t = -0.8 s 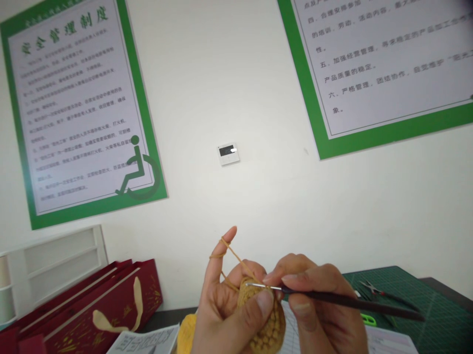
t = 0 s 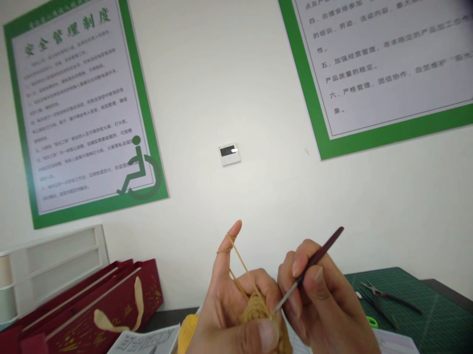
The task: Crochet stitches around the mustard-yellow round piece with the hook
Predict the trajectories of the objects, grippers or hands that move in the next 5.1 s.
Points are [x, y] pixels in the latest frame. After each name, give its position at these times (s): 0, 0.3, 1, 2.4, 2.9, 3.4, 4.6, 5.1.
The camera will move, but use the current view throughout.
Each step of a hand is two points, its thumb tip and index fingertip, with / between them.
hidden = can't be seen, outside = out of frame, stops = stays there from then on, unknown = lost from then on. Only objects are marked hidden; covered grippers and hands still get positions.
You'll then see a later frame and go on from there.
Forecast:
crochet hook with dark maroon handle: [309, 267] [303, 270] [285, 267] hidden hidden [341, 268] hidden hidden
mustard-yellow round crochet piece: [264, 323] [260, 325] [259, 316] [261, 319] [262, 322] [264, 328] [257, 315] [258, 315]
left hand: [276, 320]/[237, 228] [271, 329]/[249, 230] [280, 295]/[242, 227] [279, 293]/[223, 224] [286, 299]/[226, 226] [288, 307]/[230, 231] [279, 299]/[232, 230] [275, 293]/[234, 232]
right hand: [311, 262]/[296, 281] [321, 246]/[288, 255] [281, 249]/[278, 276] unknown

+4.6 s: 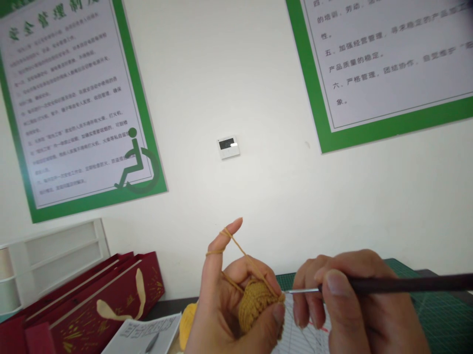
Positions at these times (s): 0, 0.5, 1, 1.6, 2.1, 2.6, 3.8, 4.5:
crochet hook with dark maroon handle: hidden hidden [380, 283] [374, 270] [328, 255] [299, 260] [366, 272] [295, 264]
mustard-yellow round crochet piece: [261, 312] [262, 311] [262, 310] [263, 312] [264, 312] [267, 312] [271, 312] [277, 314]
left hand: [285, 296]/[233, 224] [280, 290]/[235, 226] [281, 287]/[237, 226] [283, 289]/[238, 227] [286, 290]/[240, 227] [290, 292]/[230, 222] [281, 284]/[227, 221] [287, 288]/[199, 221]

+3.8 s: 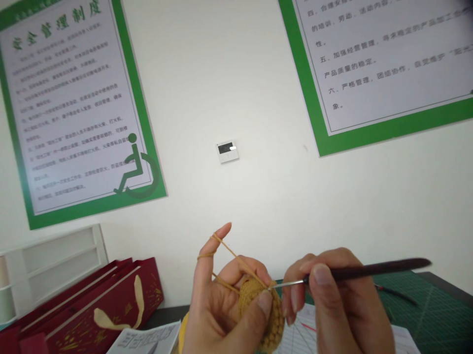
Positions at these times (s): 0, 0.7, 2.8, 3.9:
crochet hook with dark maroon handle: [349, 272] [285, 267] [324, 250] [338, 255]
mustard-yellow round crochet piece: [261, 314] [266, 315] [295, 298] [263, 318]
left hand: [270, 286]/[221, 225] [274, 289]/[194, 225] [301, 279]/[240, 223] [268, 300]/[247, 239]
right hand: [320, 265]/[309, 285] [281, 250]/[279, 278] [321, 242]/[305, 253] [324, 265]/[305, 271]

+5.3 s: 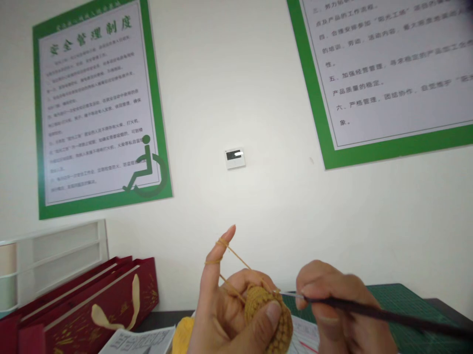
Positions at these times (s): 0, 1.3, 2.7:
crochet hook with dark maroon handle: [377, 314] [322, 281] [313, 274]
mustard-yellow round crochet piece: hidden [266, 320] [275, 324]
right hand: [320, 300]/[305, 296] [304, 287]/[294, 284] [318, 266]/[301, 284]

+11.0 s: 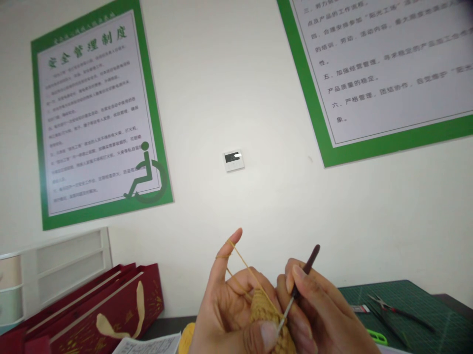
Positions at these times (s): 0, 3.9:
crochet hook with dark maroon handle: [298, 288] [342, 288]
mustard-yellow round crochet piece: [272, 325] [264, 340]
left hand: [274, 328]/[239, 231] outside/[277, 264]
right hand: [291, 262]/[297, 318] [336, 288]/[321, 297]

